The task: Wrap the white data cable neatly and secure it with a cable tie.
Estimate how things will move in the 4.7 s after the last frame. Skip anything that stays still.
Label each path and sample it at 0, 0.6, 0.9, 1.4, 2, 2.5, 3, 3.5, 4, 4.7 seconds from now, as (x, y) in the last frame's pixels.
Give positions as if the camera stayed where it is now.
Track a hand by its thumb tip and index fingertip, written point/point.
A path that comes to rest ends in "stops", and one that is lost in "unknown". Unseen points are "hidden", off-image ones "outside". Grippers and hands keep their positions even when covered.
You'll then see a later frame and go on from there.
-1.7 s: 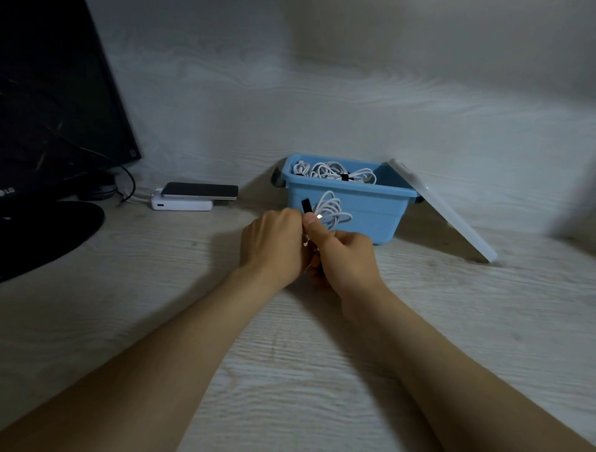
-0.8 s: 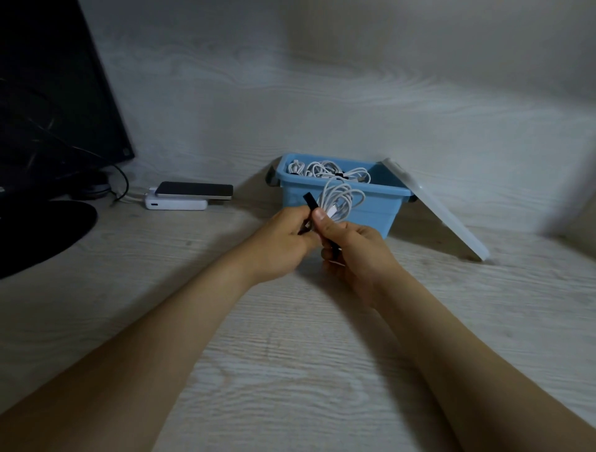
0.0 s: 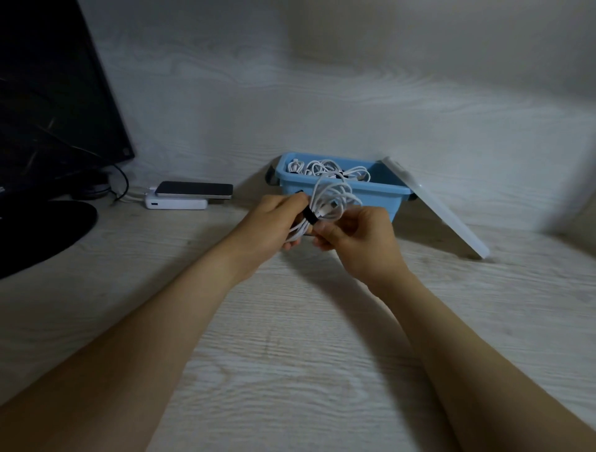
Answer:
coiled white data cable with black tie: (321, 210) (332, 225) (333, 239) (330, 239) (320, 239) (321, 244) (317, 256) (317, 248) (327, 247) (327, 246)
left hand: (305, 196)/(316, 220) (316, 210)/(328, 231) (323, 225)/(317, 242) (328, 224)/(334, 227) (328, 232)/(314, 228) (324, 235)/(320, 237) (318, 241)/(316, 239) (315, 239)/(314, 246) (319, 229)/(325, 231) (343, 255)/(340, 246)
right hand: (319, 227)/(318, 224) (330, 234)/(321, 225) (332, 219)/(324, 222) (334, 217)/(328, 211) (334, 218)/(330, 217) (329, 222)/(328, 223) (325, 239)/(320, 241) (313, 246)/(325, 230) (321, 236)/(325, 237) (329, 241)/(324, 234)

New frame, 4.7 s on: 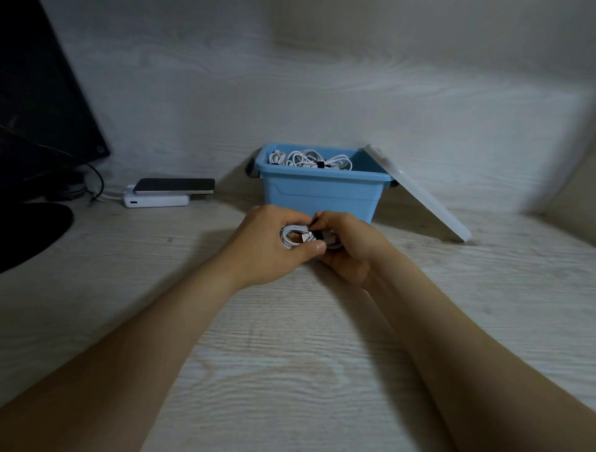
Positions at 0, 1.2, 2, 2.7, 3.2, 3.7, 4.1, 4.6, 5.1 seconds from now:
coiled white data cable with black tie: (309, 237) (307, 241) (313, 212) (304, 208) (325, 166) (338, 112) (350, 136) (363, 162) hidden
white plastic box lid with gray handle: (418, 193) (418, 193) (418, 193) (418, 193) (418, 193) (418, 193) (418, 193) (423, 180) (395, 118)
left hand: (325, 244)/(322, 236) (306, 210)/(290, 248) (301, 215)/(305, 214) (297, 211)/(299, 207) (281, 177)/(294, 166) (301, 150)/(296, 164) (299, 158)/(298, 158) (298, 160)/(291, 155) (266, 121)/(274, 137)
right hand: (312, 232)/(307, 225) (288, 251)/(302, 243) (302, 207)/(315, 214) (305, 213)/(302, 210) (329, 172)/(322, 180) (353, 126)/(351, 113) (352, 156)/(359, 160) (373, 176)/(396, 135) (354, 135)/(351, 128)

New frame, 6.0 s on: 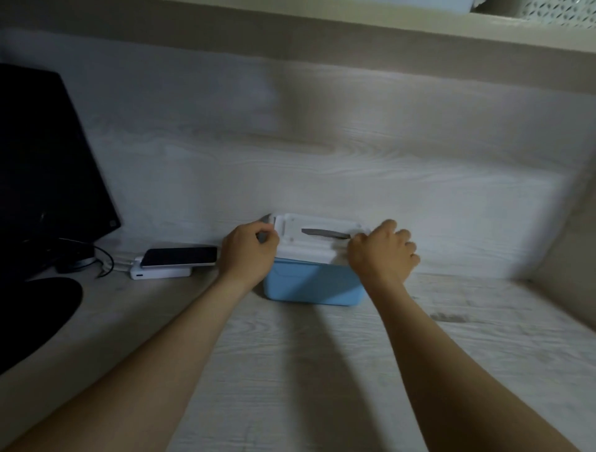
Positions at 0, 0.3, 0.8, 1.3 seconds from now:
left hand: (273, 231)/(277, 237) (273, 224)/(270, 234) (266, 236)/(261, 251) (257, 236)/(257, 252)
right hand: (365, 239)/(381, 238) (353, 235)/(364, 247) (348, 236)/(368, 251) (367, 241)/(365, 246)

